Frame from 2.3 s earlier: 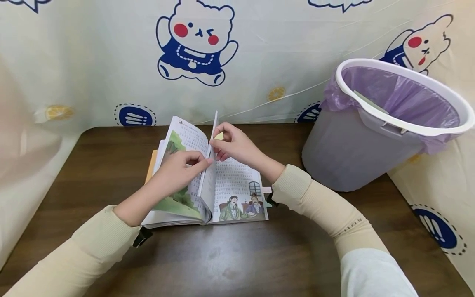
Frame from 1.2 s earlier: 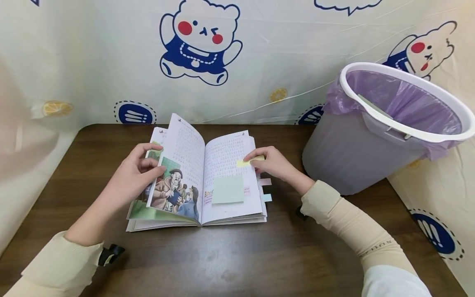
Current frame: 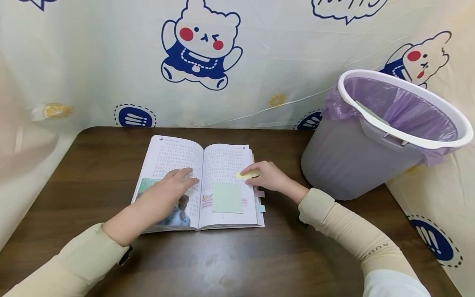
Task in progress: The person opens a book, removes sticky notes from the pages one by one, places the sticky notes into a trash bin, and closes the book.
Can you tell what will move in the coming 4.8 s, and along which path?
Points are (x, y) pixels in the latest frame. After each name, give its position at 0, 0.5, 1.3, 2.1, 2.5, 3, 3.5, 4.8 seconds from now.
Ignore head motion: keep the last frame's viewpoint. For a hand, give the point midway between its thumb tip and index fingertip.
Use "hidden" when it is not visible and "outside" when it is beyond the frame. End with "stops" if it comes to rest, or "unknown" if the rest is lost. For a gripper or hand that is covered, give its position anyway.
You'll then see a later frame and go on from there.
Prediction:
yellow sticky strip: (247, 176) (248, 177) (248, 175) (251, 175) (251, 175) (251, 175) (255, 169) (278, 146)
left hand: (181, 187) (205, 196) (207, 203) (207, 202) unknown
right hand: (236, 179) (237, 183) (241, 177) (251, 176) (252, 177) (253, 177) (257, 171) (283, 151)

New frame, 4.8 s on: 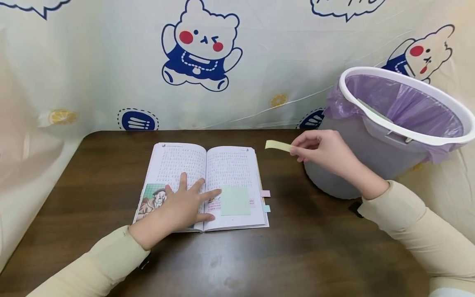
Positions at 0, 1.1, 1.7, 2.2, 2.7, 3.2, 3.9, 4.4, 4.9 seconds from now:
yellow sticky strip: (280, 146) (347, 102) (391, 90) (402, 96) hidden hidden hidden hidden hidden
right hand: (285, 151) (360, 111) (402, 97) (407, 105) (393, 114) (400, 103) (358, 106) (293, 135) (237, 186)

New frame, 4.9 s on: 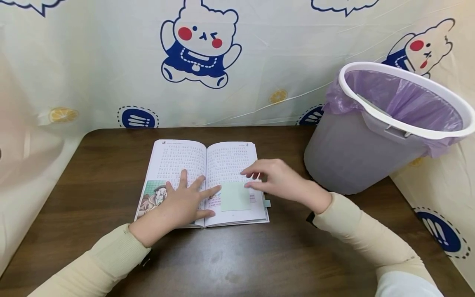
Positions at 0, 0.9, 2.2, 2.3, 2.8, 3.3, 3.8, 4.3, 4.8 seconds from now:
green square sticky note: (235, 196) (233, 196) (237, 186) (237, 185) (243, 179) (257, 168) (264, 157) (269, 143) (282, 130)
right hand: (237, 182) (228, 203) (243, 192) (243, 192) (251, 185) (264, 175) (271, 165) (279, 152) (293, 140)

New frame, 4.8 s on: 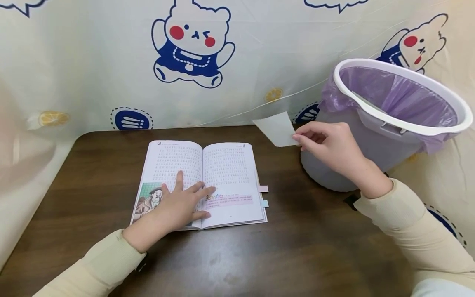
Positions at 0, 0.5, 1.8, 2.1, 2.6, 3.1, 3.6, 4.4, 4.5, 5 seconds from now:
green square sticky note: (277, 130) (309, 108) (409, 75) (415, 73) (405, 77) hidden hidden hidden hidden hidden
right hand: (288, 139) (325, 119) (420, 87) (424, 85) (410, 88) (387, 102) (393, 96) (363, 92) (348, 97) (282, 140)

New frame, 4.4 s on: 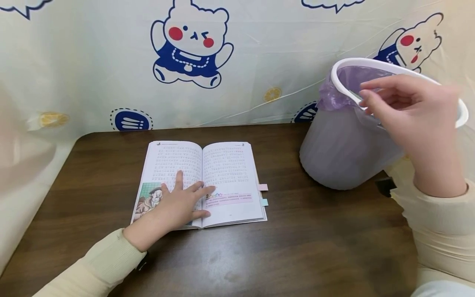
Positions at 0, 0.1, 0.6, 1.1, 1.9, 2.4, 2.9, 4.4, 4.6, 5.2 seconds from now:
pink sticky strip: (263, 187) (263, 187) (263, 187) (263, 187) (260, 181) (253, 174) (235, 175) (236, 183) stops
right hand: (359, 90) (345, 96) (281, 139) (256, 175) (252, 183) (243, 176) (234, 173) (233, 185) stops

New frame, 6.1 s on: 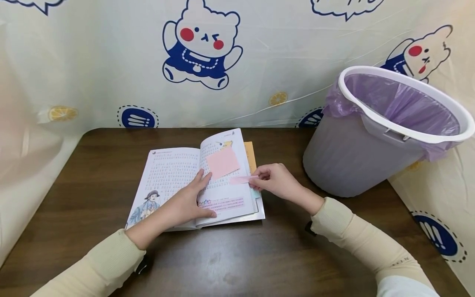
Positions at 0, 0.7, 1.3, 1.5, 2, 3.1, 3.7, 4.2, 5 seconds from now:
pink sticky strip: (243, 180) (245, 176) (250, 166) (254, 164) (269, 157) (352, 105) (392, 95) (387, 112) hidden
right hand: (243, 183) (247, 179) (252, 170) (256, 167) (271, 160) (355, 110) (390, 100) (382, 111) (395, 89)

